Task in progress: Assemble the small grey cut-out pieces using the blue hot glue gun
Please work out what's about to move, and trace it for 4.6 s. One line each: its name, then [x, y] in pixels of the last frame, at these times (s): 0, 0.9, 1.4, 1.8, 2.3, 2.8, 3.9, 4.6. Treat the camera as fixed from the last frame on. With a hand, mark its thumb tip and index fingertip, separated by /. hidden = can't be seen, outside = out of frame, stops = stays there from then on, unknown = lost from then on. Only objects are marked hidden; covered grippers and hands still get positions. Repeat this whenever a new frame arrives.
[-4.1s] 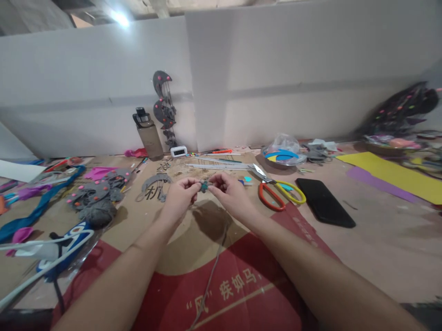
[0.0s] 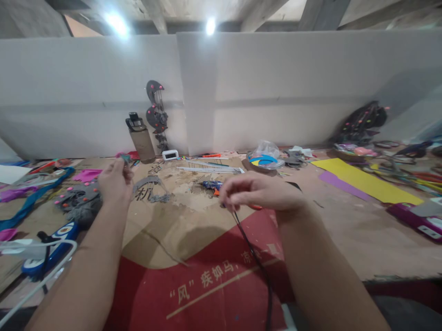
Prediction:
small teal star cut-out with grey yarn: hidden [170, 168] [173, 169] [175, 170] [175, 170] [174, 171] [175, 170] [179, 172]
blue hot glue gun: [212, 187] [209, 167] [201, 173] [200, 174] [200, 175] [202, 175] hidden [223, 188]
right hand: [229, 201]/[225, 205] [206, 183]/[203, 175] [200, 187]/[197, 181] stops

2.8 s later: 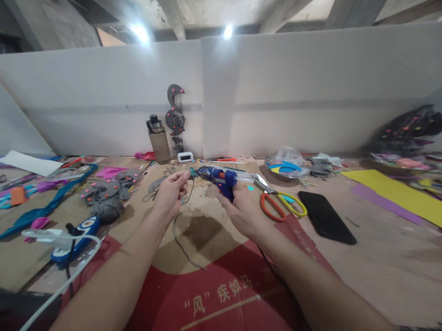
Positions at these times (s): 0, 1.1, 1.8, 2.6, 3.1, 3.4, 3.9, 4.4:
small teal star cut-out with grey yarn: [193, 173] [194, 171] [198, 174] [200, 178] [202, 180] [203, 182] [204, 184] [208, 183]
blue hot glue gun: [222, 178] hidden [242, 195] stops
left hand: [191, 173]/[190, 175] [191, 173]/[189, 173] [194, 177]/[195, 175] [201, 178]/[199, 179] [202, 180]/[201, 182] [203, 181]/[202, 183] [205, 184]/[204, 185] [201, 177]/[204, 179]

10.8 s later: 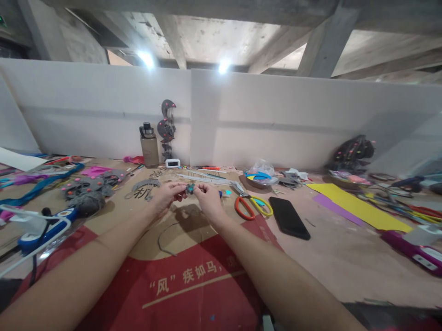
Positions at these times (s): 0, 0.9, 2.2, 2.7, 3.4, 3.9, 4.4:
small teal star cut-out with grey yarn: [191, 188] [189, 191] [191, 190] [191, 192] [160, 177] [168, 177] [179, 180]
blue hot glue gun: [220, 194] [220, 194] [220, 194] [220, 194] [220, 194] [208, 194] [214, 192]
left hand: [187, 186]/[190, 188] [190, 191]/[189, 191] [190, 190]/[191, 190] [192, 191]/[191, 193] [162, 176]/[159, 178] [169, 175]/[166, 177] [179, 179]/[178, 181]
right hand: [194, 187]/[194, 191] [192, 190]/[192, 194] [196, 189]/[194, 192] [194, 190]/[192, 193] [185, 192]/[182, 201] [208, 198]/[213, 197] [216, 190]/[217, 193]

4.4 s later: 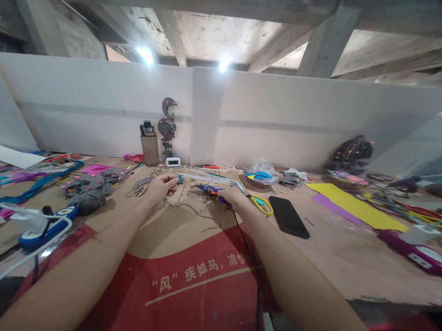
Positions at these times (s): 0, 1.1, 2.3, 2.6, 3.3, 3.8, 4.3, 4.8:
blue hot glue gun: [215, 191] [200, 176] [197, 181] [197, 181] [197, 181] [198, 180] [197, 180] hidden
right hand: [217, 189]/[218, 193] [198, 187]/[200, 175] [197, 191]/[198, 180] stops

